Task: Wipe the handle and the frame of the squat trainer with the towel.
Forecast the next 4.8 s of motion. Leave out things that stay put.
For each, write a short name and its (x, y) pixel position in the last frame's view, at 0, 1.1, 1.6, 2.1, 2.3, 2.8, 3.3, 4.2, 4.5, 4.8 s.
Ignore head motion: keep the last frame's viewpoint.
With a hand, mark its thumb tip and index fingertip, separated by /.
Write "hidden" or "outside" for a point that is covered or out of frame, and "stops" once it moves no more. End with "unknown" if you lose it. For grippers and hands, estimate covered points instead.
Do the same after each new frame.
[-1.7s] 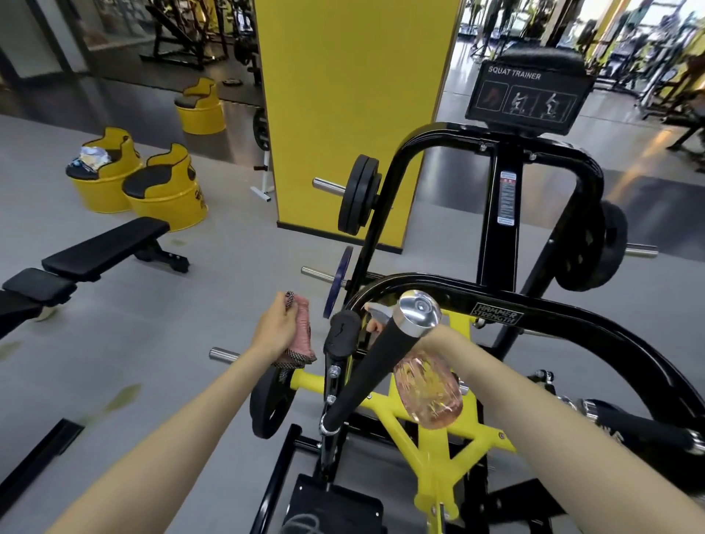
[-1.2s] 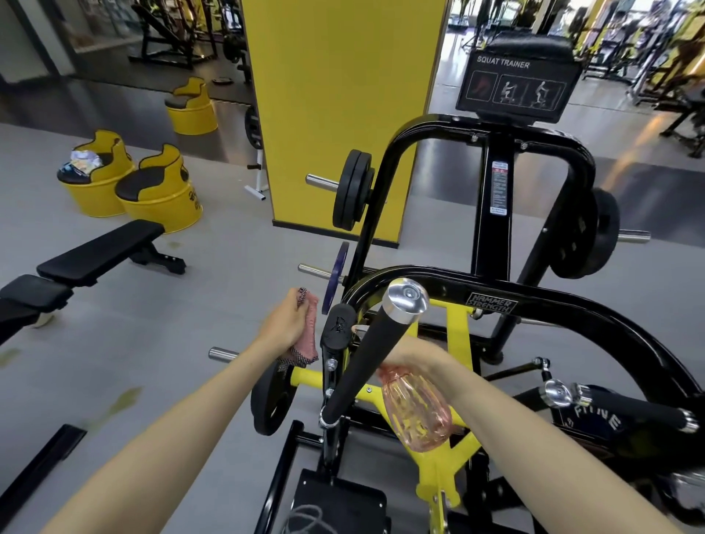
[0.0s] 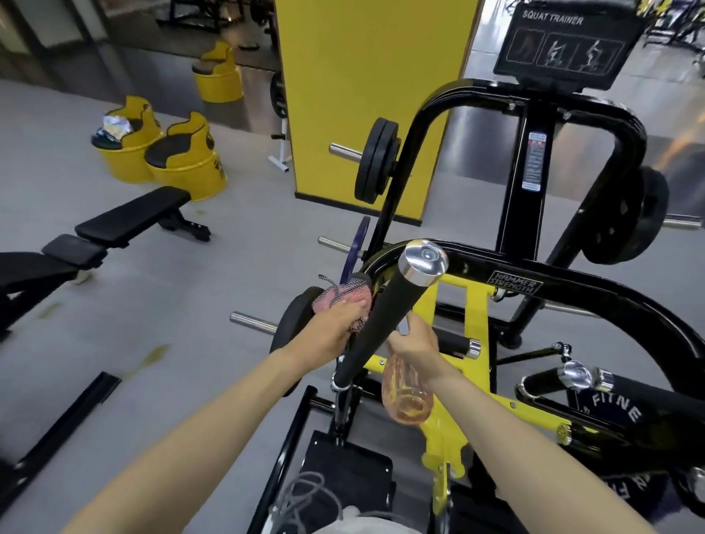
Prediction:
pink towel: (346, 299) (374, 249) (354, 254) (338, 259) (336, 275) (315, 335) (331, 344) (337, 341) (338, 340) (352, 296)
pink translucent spray bottle: (407, 383) (423, 392) (417, 398) (421, 397) (423, 397) (419, 397) (422, 397) (427, 398) stops
left hand: (350, 328)/(369, 315) (374, 248)/(391, 238) unknown
right hand: (390, 336)/(392, 333) (398, 346)/(393, 334) (401, 344)/(400, 322) (401, 341)/(400, 323) (394, 344)/(392, 333) (397, 358)/(398, 342) (393, 356)/(398, 352) (396, 359)/(401, 351) (397, 359)/(397, 335) (397, 359)/(395, 327)

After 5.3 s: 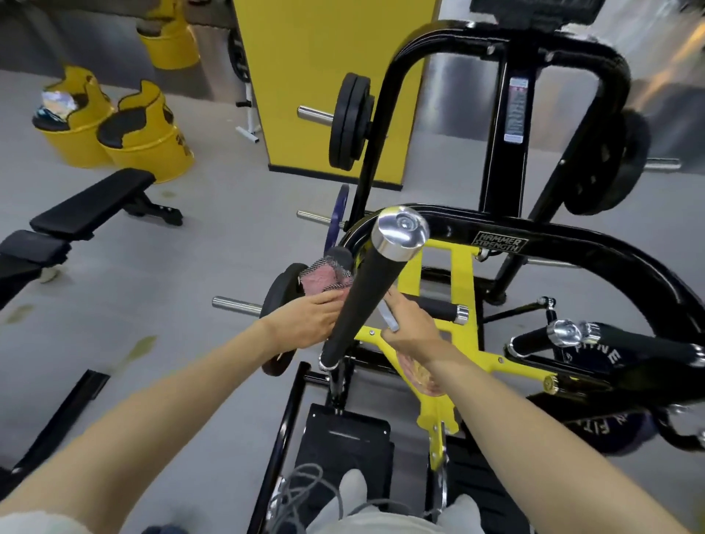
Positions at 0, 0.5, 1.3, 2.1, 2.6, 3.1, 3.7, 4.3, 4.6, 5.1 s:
pink towel: (323, 277) (318, 270) (334, 236) (310, 296) (302, 404) (366, 495) (329, 506) outside outside (304, 518)
pink translucent spray bottle: (420, 369) (414, 370) (413, 371) (424, 373) (475, 454) outside outside outside outside outside
left hand: (307, 328)/(326, 324) (321, 342)/(317, 326) (334, 240)/(343, 237) (303, 285)/(310, 280) (292, 388)/(303, 383) (367, 477)/(376, 479) (335, 493)/(346, 484) outside (336, 526)/(343, 527) (310, 504)/(311, 505)
right hand: (388, 329)/(380, 285) (384, 329)/(378, 285) (379, 333)/(373, 289) (391, 342)/(375, 294) (441, 418)/(438, 408) (445, 503)/(439, 481) (395, 532)/(392, 503) outside outside/(359, 525) (327, 518)/(328, 504)

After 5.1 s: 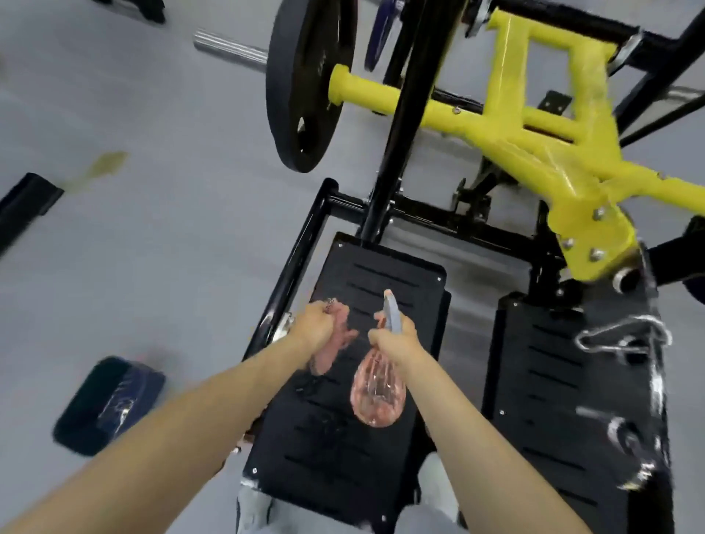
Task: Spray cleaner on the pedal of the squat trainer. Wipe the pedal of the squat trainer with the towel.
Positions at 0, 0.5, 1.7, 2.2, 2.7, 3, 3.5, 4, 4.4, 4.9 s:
pink towel: (334, 335) (311, 372) (329, 388) (330, 428) (394, 479) (414, 477) (426, 480) (392, 446) (343, 400) (315, 375)
pink translucent spray bottle: (379, 384) (344, 457) (346, 513) (345, 533) outside (517, 527) (521, 530) (493, 533) stops
left hand: (345, 317)/(346, 319) (317, 356)/(319, 354) (333, 377)/(337, 373) (342, 415)/(345, 414) (402, 465)/(403, 468) (423, 467)/(421, 462) (432, 468)/(435, 461) (399, 429)/(407, 429) (342, 386)/(351, 390) (324, 360)/(339, 355)
right hand: (372, 339)/(375, 322) (352, 404)/(358, 403) (371, 461)/(373, 468) (366, 490)/(379, 486) (510, 510)/(496, 519) (517, 512)/(524, 519) (512, 524)/(522, 526) (407, 447)/(407, 442) (369, 434)/(367, 425) (323, 358)/(330, 361)

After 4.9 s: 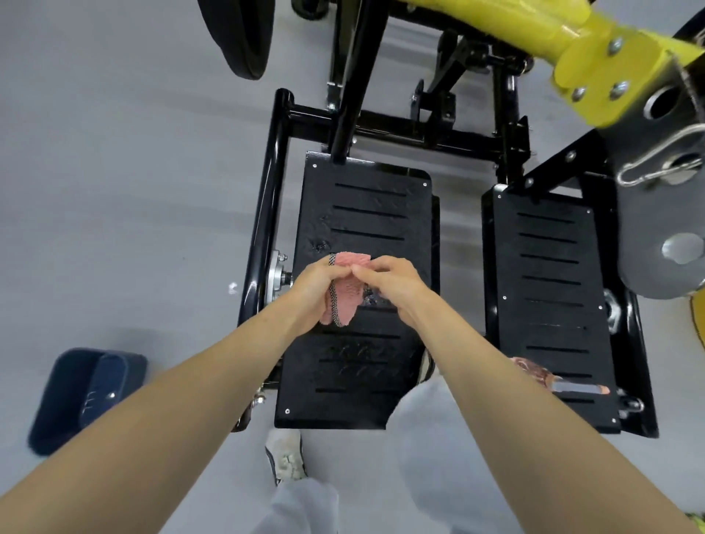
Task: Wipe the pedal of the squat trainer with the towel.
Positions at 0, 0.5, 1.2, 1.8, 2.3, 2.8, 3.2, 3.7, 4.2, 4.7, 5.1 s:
pink towel: (346, 288) (359, 255) (355, 216) (359, 185) (360, 178) (369, 183) (387, 181) (415, 187) (426, 195) (316, 169) (314, 185)
left hand: (355, 268)/(365, 262) (357, 239)/(362, 238) (351, 204)/(344, 199) (349, 197)/(360, 173) (348, 193)/(368, 167) (356, 202)/(377, 176) (379, 208)/(392, 174) (402, 204)/(422, 182) (418, 206)/(438, 189) (312, 193)/(310, 164) (301, 207)/(314, 178)
right hand: (351, 268)/(356, 272) (361, 257)/(371, 229) (388, 225)/(388, 222) (385, 232)/(415, 206) (395, 237)/(424, 212) (401, 241)/(427, 217) (399, 240)/(421, 219) (402, 240)/(422, 218) (404, 239)/(426, 215) (398, 241)/(413, 216) (394, 245)/(408, 219)

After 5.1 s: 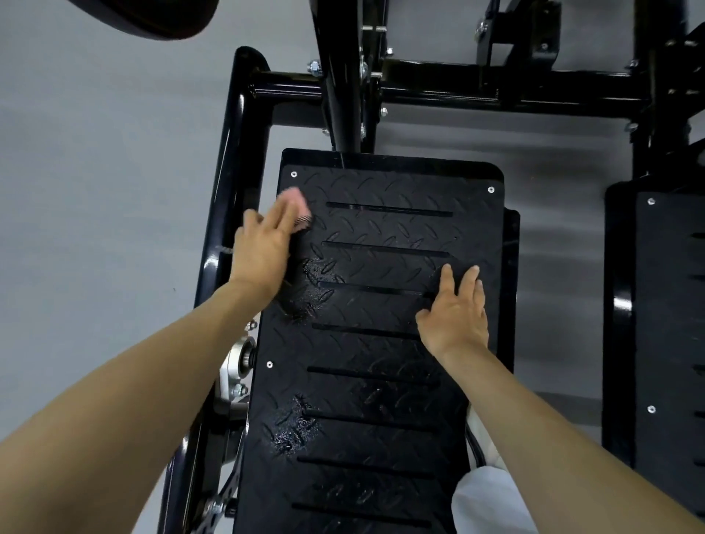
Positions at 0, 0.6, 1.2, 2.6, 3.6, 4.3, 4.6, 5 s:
pink towel: (291, 209) (328, 219) (440, 260) (479, 226) (380, 248) (353, 297) (287, 245) (271, 273)
left hand: (272, 246)/(290, 197) (322, 260)/(335, 211) (424, 294)/(462, 259) (440, 235)/(487, 222) (359, 284)/(387, 239) (321, 320)/(371, 297) (270, 285)/(291, 249) (250, 316)/(270, 269)
right hand: (426, 309)/(455, 260) (429, 313)/(470, 268) (447, 319)/(478, 271) (500, 318)/(492, 303) (466, 343)/(488, 290) (434, 349)/(455, 294) (431, 351)/(453, 295) (424, 347)/(455, 295)

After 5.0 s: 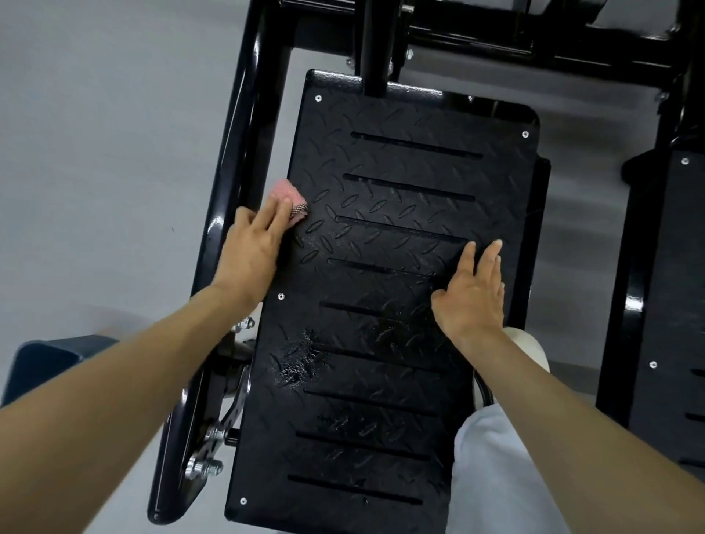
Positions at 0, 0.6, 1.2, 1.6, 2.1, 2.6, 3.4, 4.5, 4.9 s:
pink towel: (287, 203) (333, 248) (394, 289) (402, 253) (468, 290) (506, 278) (408, 272) (327, 285) (289, 265)
left hand: (263, 247)/(288, 198) (323, 292)/(348, 243) (362, 315)/(410, 284) (384, 299)/(413, 248) (430, 312)/(482, 292) (468, 300)/(516, 279) (377, 307)/(418, 265) (300, 336)/(334, 291) (261, 306)/(286, 260)
right hand: (441, 290)/(478, 239) (408, 318)/(458, 270) (430, 379)/(480, 332) (430, 366)/(478, 328) (443, 364)/(479, 329) (471, 365)/(487, 337) (453, 410)/(482, 368) (395, 436)/(474, 372) (393, 436)/(473, 372)

